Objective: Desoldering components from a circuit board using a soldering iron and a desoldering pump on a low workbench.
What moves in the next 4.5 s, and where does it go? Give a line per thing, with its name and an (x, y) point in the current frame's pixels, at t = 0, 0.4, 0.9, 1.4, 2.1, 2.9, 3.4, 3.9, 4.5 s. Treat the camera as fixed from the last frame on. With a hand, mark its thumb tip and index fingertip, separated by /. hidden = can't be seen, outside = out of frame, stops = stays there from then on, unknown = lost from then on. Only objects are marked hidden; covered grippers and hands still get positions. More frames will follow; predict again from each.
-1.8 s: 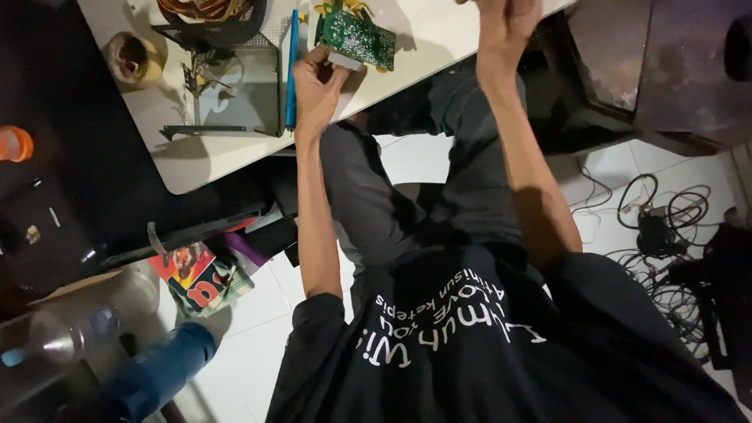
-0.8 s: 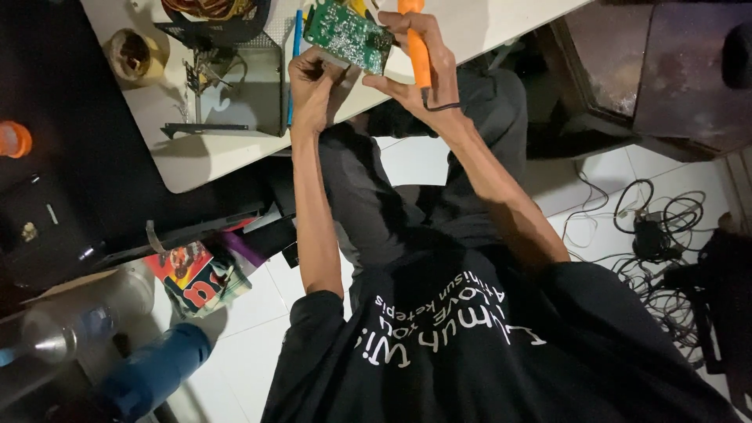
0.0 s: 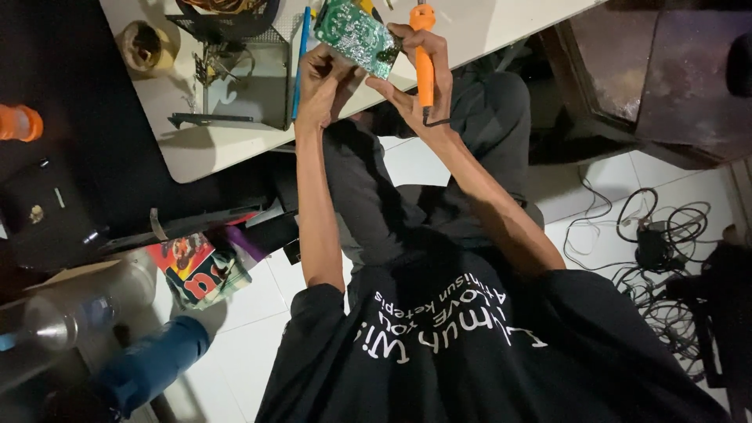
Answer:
green circuit board: (356, 38) (357, 37) (358, 38) (359, 40) (356, 40) outside (369, 2) (348, 1) (337, 13)
orange soldering iron: (423, 49) (424, 47) (452, 34) (419, 47) (421, 51) (436, 12) (431, 15) (413, 15) (401, 23)
left hand: (355, 66)/(347, 70) (358, 64)/(352, 61) (354, 61)/(355, 58) (355, 65)/(345, 71) (351, 64)/(343, 67) (318, 38)/(322, 47) (327, 42)/(334, 29) (333, 36)/(337, 14) (318, 36)/(325, 39)
right hand: (365, 85)/(407, 46) (366, 82)/(407, 40) (402, 46)/(423, 9) (363, 77)/(400, 36) (363, 84)/(404, 49) (379, 40)/(419, 3) (374, 45)/(414, 9) (354, 48)/(393, 11) (344, 57)/(382, 24)

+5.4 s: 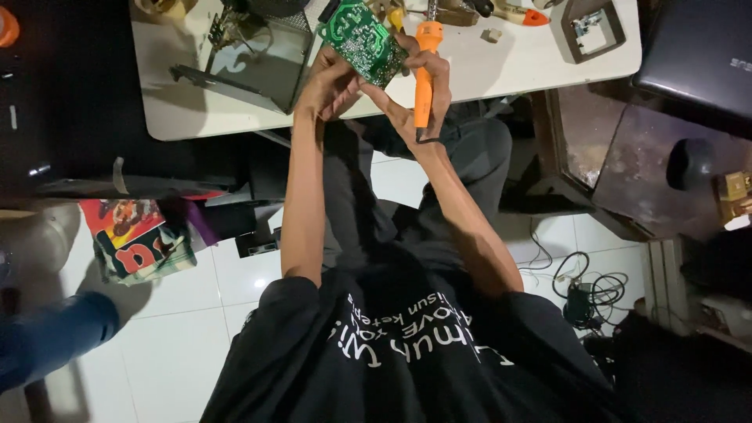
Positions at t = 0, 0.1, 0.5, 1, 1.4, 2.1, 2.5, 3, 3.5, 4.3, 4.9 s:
green circuit board: (363, 43) (365, 44) (364, 49) (364, 53) (362, 54) (375, 51) (390, 46) (386, 50) (385, 53) (382, 57) (376, 61)
orange soldering iron: (427, 63) (426, 65) (424, 67) (424, 70) (424, 71) (433, 67) (443, 59) (444, 61) (446, 61) (448, 78) (443, 83)
left hand: (350, 62)/(350, 60) (351, 64)/(349, 59) (358, 64)/(358, 58) (359, 71)/(355, 68) (357, 72)/(354, 64) (363, 71)/(359, 55) (378, 62)/(380, 48) (364, 72)/(375, 58) (367, 68)/(374, 58) (372, 72)/(361, 67) (363, 75)/(355, 46)
right hand: (363, 88)/(410, 64) (365, 91)/(410, 64) (364, 95)/(408, 69) (365, 98)/(409, 72) (365, 101)/(409, 75) (376, 95)/(419, 70) (399, 86)/(430, 56) (388, 92)/(430, 64) (387, 95)/(431, 59) (380, 104)/(432, 79) (374, 104)/(427, 86)

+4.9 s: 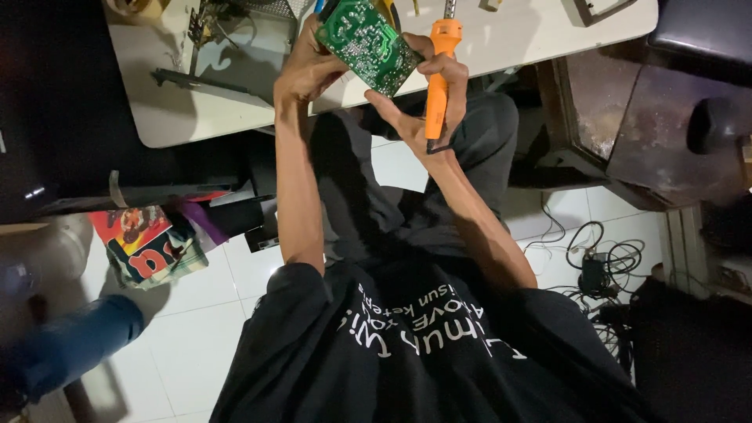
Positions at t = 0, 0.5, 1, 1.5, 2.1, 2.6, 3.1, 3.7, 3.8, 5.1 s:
green circuit board: (368, 46) (372, 41) (389, 33) (431, 23) (422, 23) (390, 31) (373, 41) (376, 38) (377, 39) (369, 45)
orange soldering iron: (441, 67) (445, 61) (453, 48) (459, 57) (455, 41) (463, 52) (454, 59) (454, 54) (455, 55) hidden
left hand: (356, 60)/(344, 29) (364, 59)/(363, 43) (373, 58)/(369, 39) (406, 45)/(410, 29) (391, 38)/(404, 24) (374, 60)/(372, 36) (365, 62)/(357, 58) (367, 58)/(350, 64) (364, 59)/(346, 67) (352, 71)/(357, 58)
right hand: (369, 94)/(424, 71) (372, 92)/(428, 67) (402, 84)/(443, 48) (445, 59)/(450, 27) (440, 57)/(456, 30) (401, 85)/(448, 54) (376, 98)/(436, 64) stops

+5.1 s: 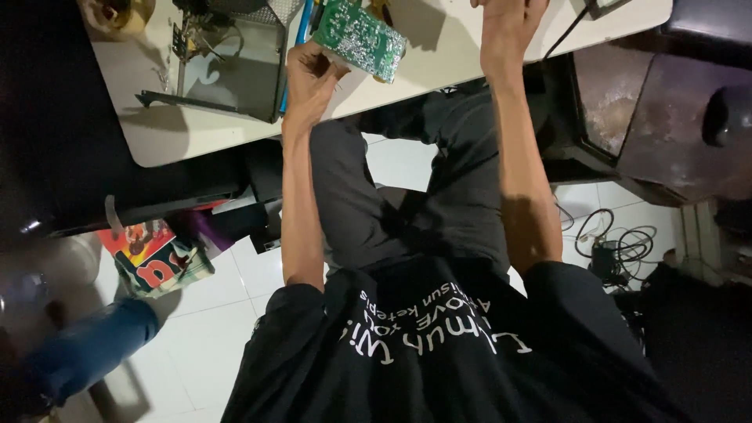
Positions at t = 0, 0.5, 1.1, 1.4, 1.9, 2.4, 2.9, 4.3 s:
orange soldering iron: hidden (452, 13) (515, 22) (432, 48) (429, 66) stops
left hand: (345, 67)/(349, 54) (351, 68)/(354, 65) (352, 72)/(351, 70) (355, 69)/(351, 70) (353, 66)/(345, 71) (324, 70)/(353, 48) (347, 69)/(362, 48) (341, 62)/(357, 46)

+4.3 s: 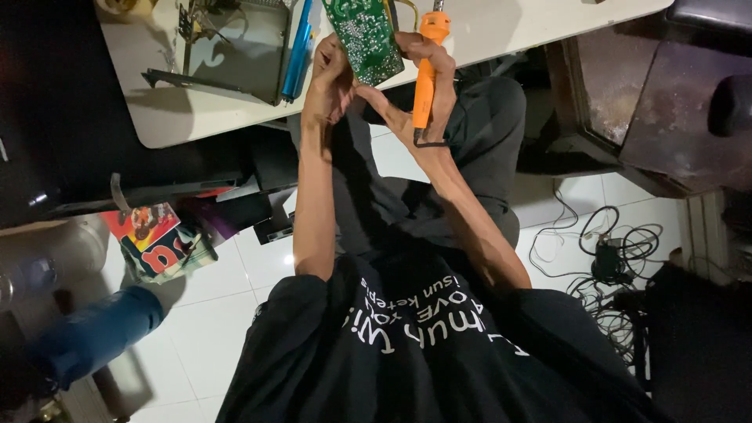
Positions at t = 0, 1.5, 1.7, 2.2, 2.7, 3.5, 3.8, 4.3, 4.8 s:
green circuit board: (365, 35) (370, 38) (371, 42) (372, 44) stops
orange soldering iron: (429, 59) (432, 66) (431, 70) stops
left hand: (343, 51)/(360, 35) (348, 44)/(359, 33) (355, 53)/(348, 52) (365, 55)/(359, 48) (362, 62)/(357, 45) (363, 59)/(358, 44) (365, 58)/(360, 43) (362, 64)/(354, 54) (361, 62)/(349, 57)
right hand: (359, 86)/(413, 47) (360, 88)/(416, 57) (358, 91)/(414, 63) stops

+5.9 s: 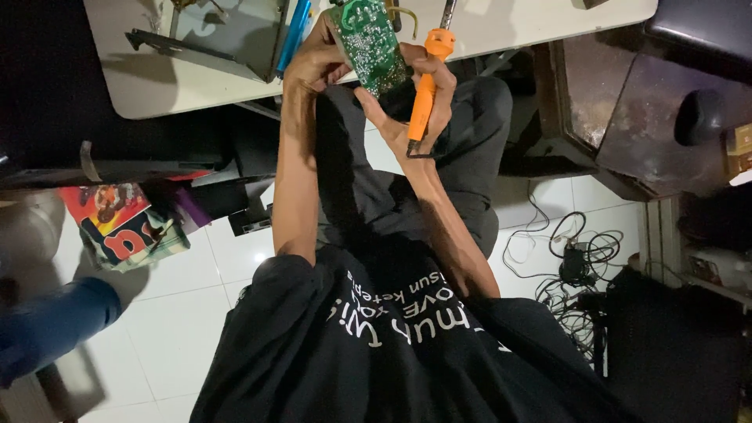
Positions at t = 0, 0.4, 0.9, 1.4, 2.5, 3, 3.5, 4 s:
green circuit board: (369, 45) (370, 47) (372, 43) (377, 44) (381, 43) (386, 40) (383, 50) (389, 37)
orange soldering iron: (431, 73) (431, 74) (433, 73) (438, 71) (441, 69) (446, 66) (442, 78) (446, 62)
left hand: (359, 57)/(343, 56) (359, 60)/(349, 51) (359, 58)/(355, 51) (365, 58)/(352, 56) (370, 57)/(363, 63) (369, 49)/(356, 59) (365, 62)/(360, 55) (369, 54)/(362, 50)
right hand: (362, 89)/(418, 66) (360, 90)/(417, 67) (363, 87)/(418, 65) (368, 88)/(424, 63) (373, 89)/(429, 58) (372, 87)/(432, 57) (373, 91)/(428, 71) (380, 81)/(431, 55)

